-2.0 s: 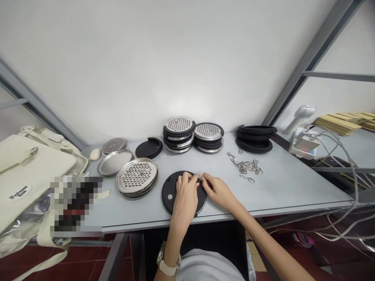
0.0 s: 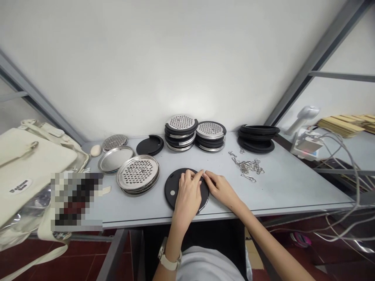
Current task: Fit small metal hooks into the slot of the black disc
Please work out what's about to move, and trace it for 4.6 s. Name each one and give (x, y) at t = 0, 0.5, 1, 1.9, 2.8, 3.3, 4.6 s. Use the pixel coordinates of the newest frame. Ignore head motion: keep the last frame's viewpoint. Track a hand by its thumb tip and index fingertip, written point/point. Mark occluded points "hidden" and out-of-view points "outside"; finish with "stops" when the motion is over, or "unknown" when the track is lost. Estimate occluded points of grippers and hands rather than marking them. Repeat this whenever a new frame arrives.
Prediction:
right hand: (205, 175)/(203, 182) (206, 178)/(204, 184) (206, 178)/(210, 187) stops

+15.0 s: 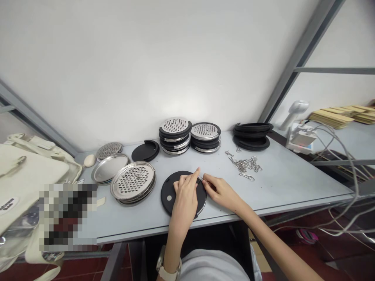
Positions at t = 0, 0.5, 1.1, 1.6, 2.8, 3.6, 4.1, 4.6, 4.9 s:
left hand: (195, 184)/(202, 169) (196, 185)/(204, 170) (193, 185)/(205, 175) stops

